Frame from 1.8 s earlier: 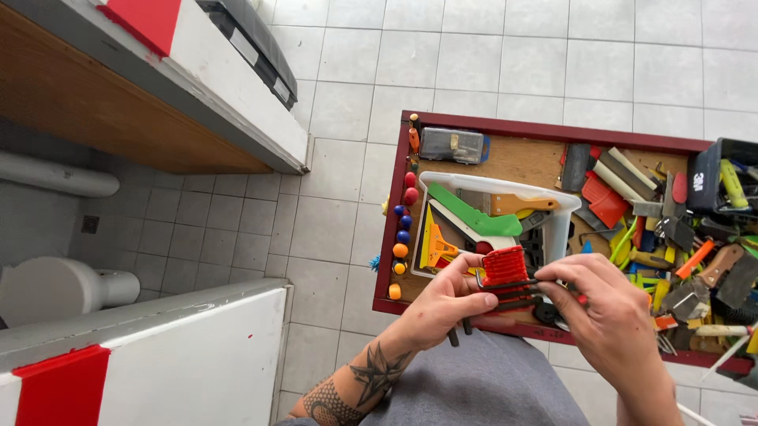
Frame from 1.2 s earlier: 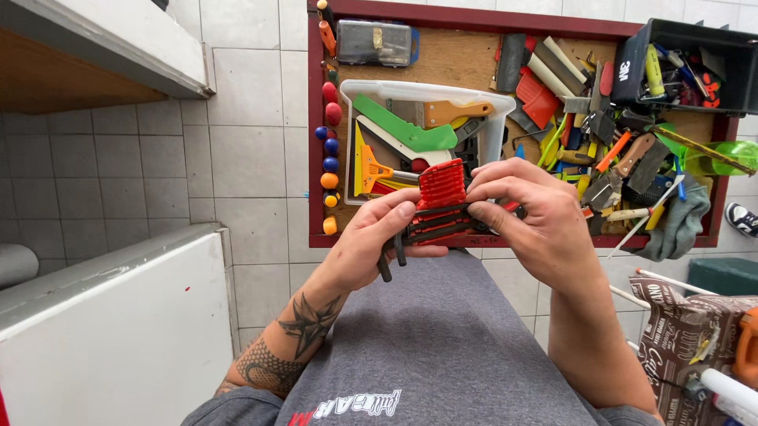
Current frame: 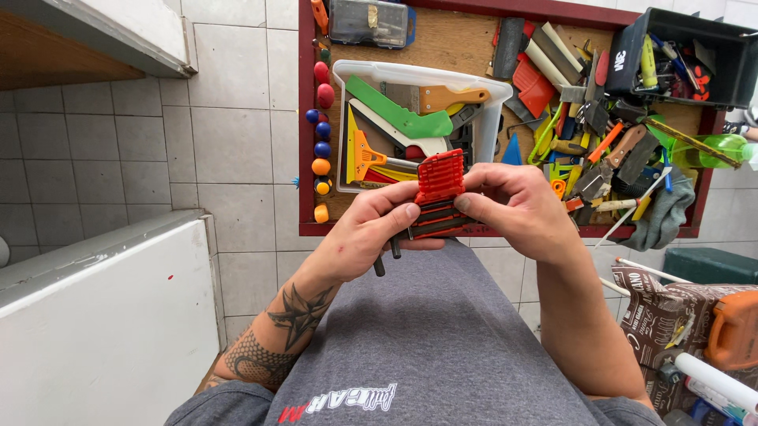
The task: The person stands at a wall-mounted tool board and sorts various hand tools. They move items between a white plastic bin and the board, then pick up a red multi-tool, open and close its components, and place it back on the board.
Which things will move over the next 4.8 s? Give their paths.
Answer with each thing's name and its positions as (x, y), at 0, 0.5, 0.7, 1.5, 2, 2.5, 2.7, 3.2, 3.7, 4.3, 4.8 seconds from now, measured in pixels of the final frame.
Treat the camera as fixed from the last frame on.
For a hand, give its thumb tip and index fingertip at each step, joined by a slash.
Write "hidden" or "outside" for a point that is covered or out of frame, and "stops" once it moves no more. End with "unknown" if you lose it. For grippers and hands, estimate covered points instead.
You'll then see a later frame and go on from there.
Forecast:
red hex key holder with keys: (439, 194) (437, 193) (437, 194) (438, 214) (445, 226) (439, 230) (439, 229) (438, 249) (324, 177) (372, 182) (429, 199)
long black hex key: (437, 205) (434, 205) (436, 206) (435, 224) (442, 234) (440, 241) (439, 238) (437, 257) (335, 183) (379, 187) (434, 207)
left hand: (419, 206)/(444, 182) (404, 195)/(434, 184) (407, 202)/(437, 184) (416, 234)/(444, 206) (419, 241)/(449, 222) (411, 246)/(442, 221) (410, 246)/(445, 216) (411, 256)/(443, 230) (322, 197)/(330, 169) (358, 194)/(364, 177) (394, 211)/(416, 185)
right hand: (453, 201)/(446, 200) (464, 191)/(470, 198) (461, 195)/(465, 198) (449, 220)/(448, 212) (456, 235)/(461, 233) (466, 236)/(456, 229) (471, 230)/(460, 225) (461, 247)/(458, 236) (596, 135)/(591, 127) (533, 160)/(531, 150) (524, 127)/(524, 126)

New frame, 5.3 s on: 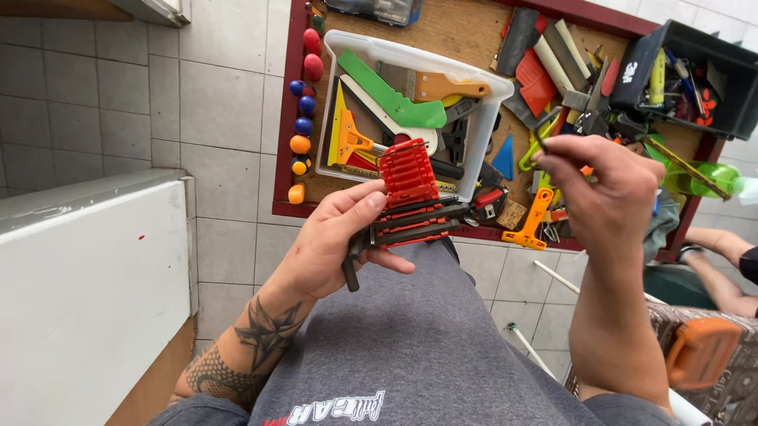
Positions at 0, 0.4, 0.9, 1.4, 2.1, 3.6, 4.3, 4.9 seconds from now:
red hex key holder with keys: (410, 192) (401, 204) (387, 208) (394, 223) (397, 217) (453, 210) (415, 227) (407, 222)
long black hex key: (411, 207) (395, 220) (383, 222) (392, 236) (397, 230) (455, 221) (413, 239) (404, 234)
medium dark steel hex key: (540, 136) (391, 206) (358, 211) (380, 220) (391, 211) (473, 201) (427, 220) (409, 213)
left hand: (382, 201)/(414, 185) (362, 199)/(411, 192) (366, 213)/(402, 188) (373, 222)/(407, 209) (376, 209)/(404, 204) (432, 207)/(454, 191) (389, 224)/(420, 208) (374, 211)/(411, 201)
right hand: (539, 148)/(549, 136) (450, 202)/(439, 194) (408, 206)/(404, 198) (416, 216)/(409, 184) (425, 200)/(413, 198) (557, 174)/(556, 166) (452, 225)/(453, 207) (440, 207)/(436, 206)

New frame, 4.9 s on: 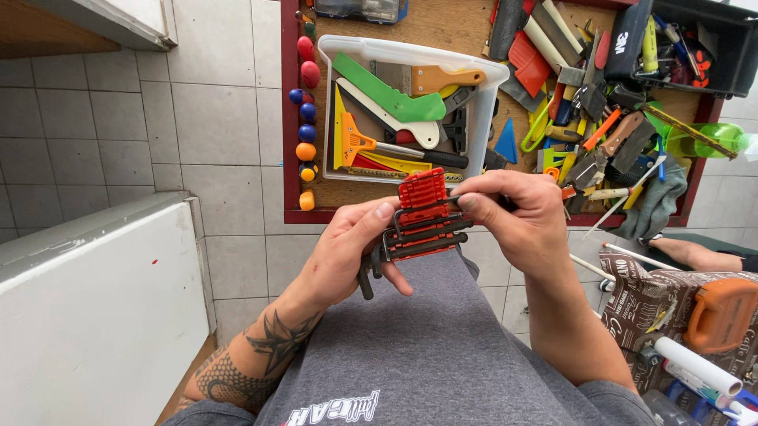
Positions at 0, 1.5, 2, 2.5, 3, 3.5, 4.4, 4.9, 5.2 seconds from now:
left hand: (393, 206)/(426, 194) (403, 212)/(429, 195) (399, 208)/(430, 196) (411, 219)/(435, 198) (428, 240)/(434, 186) (412, 207)/(434, 188) (413, 205)/(435, 191) (417, 208)/(441, 197) (416, 211)/(440, 202)
right hand: (457, 195)/(454, 195) (444, 193)/(428, 191) (450, 196)/(451, 201) (453, 196)/(456, 202) (452, 193)/(456, 207) (444, 194)/(446, 201) (444, 190)/(438, 188) (444, 206)/(444, 198) (438, 208)/(436, 200)

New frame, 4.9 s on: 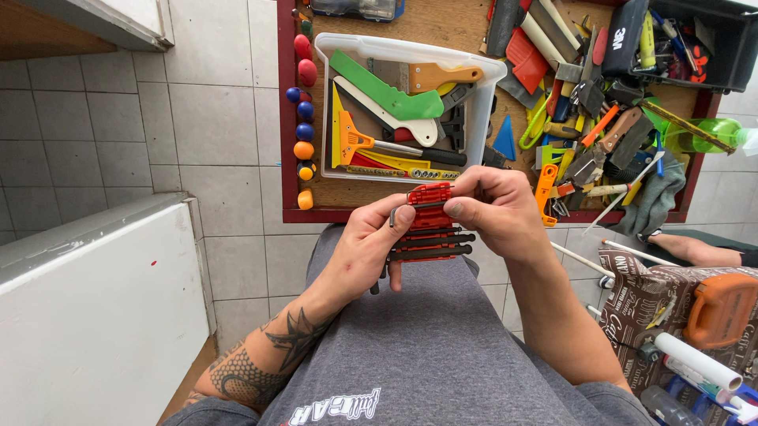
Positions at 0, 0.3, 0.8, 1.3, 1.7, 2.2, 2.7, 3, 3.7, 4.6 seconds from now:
red hex key holder with keys: (429, 222) (428, 224) (419, 219) (421, 217) (420, 215) (421, 215) (419, 219) (417, 213) (410, 202) (417, 202)
long black hex key: (429, 232) (428, 233) (419, 228) (421, 226) (421, 224) (423, 224) (420, 229) (418, 223) (412, 211) (414, 213)
medium dark steel hex key: (419, 206) (418, 208) (411, 202) (418, 206) (411, 202) (414, 205) (412, 209) (411, 202) (404, 188) (412, 187)
left hand: (415, 206)/(439, 195) (414, 209)/(438, 200) (408, 208)/(430, 201) (407, 205)/(424, 192) (406, 208)/(422, 191) (409, 207)/(426, 189) (402, 210)/(422, 196) (400, 206)/(420, 192) (398, 199)/(413, 175) (373, 179)/(416, 174)
right hand: (442, 204)/(442, 196) (436, 206)/(434, 198) (434, 199)/(433, 191) (435, 198)/(439, 201) (432, 199)/(438, 197) (436, 204)/(441, 201) (432, 202)/(426, 191) (432, 192)/(425, 184) (530, 167)/(495, 162) (457, 185)/(458, 179)

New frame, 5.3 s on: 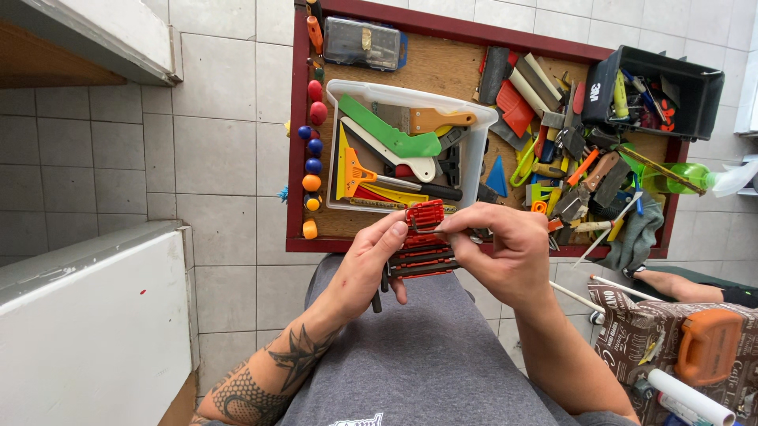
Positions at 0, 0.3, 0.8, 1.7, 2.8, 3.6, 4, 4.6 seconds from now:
red hex key holder with keys: (425, 239) (426, 241) (429, 246) (431, 253) stops
small thin hex key: (426, 225) (422, 217) (431, 227) (456, 204) (470, 202) (432, 224) stops
left hand: (408, 225)/(431, 208) (404, 222)/(432, 208) (400, 226)/(433, 216) (409, 239)/(434, 222) (410, 237)/(433, 221) (409, 235)/(437, 223) (411, 235)/(438, 224) (416, 238)/(437, 224)
right hand: (448, 228)/(440, 230) (448, 215)/(436, 223) (448, 228)/(445, 234) (452, 215)/(452, 214) (485, 209)/(477, 197) (452, 219)/(446, 223) (450, 224)/(446, 230) (448, 227)/(450, 227)

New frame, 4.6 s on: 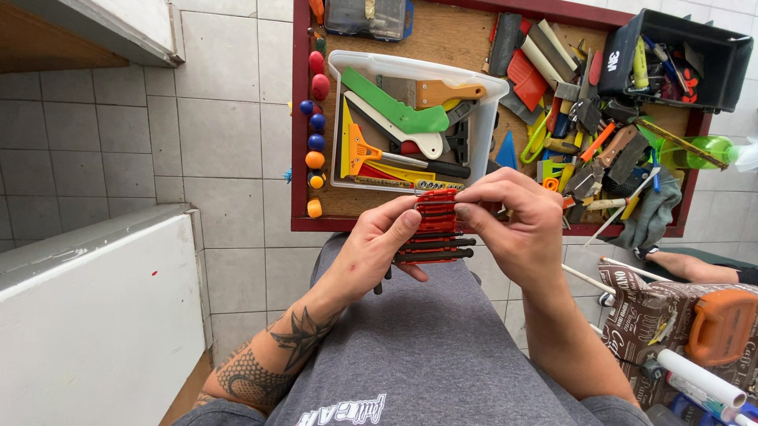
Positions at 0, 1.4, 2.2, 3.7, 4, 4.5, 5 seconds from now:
red hex key holder with keys: (435, 227) (436, 225) (433, 220) (420, 208) (435, 201) (454, 189) (503, 183)
long black hex key: (432, 235) (434, 235) (431, 229) (419, 216) (435, 209) (455, 196) (506, 189)
medium dark steel hex key: (436, 214) (436, 214) (433, 207) (419, 194) (436, 188) (450, 176) (500, 170)
small thin hex key: (437, 201) (434, 195) (432, 197) (420, 182) (435, 177) (449, 165) (498, 158)
left hand: (422, 211)/(443, 198) (420, 204)/(444, 198) (419, 201)/(441, 188) (403, 198)/(425, 183) (422, 193)/(440, 183) (439, 179)/(445, 164) (491, 169)/(491, 156)
right hand: (454, 200)/(457, 200) (451, 194)/(447, 198) (449, 200)/(456, 203) (612, 154)/(606, 146) (640, 179)/(638, 172) (600, 192)/(599, 186) (611, 189)/(609, 183)

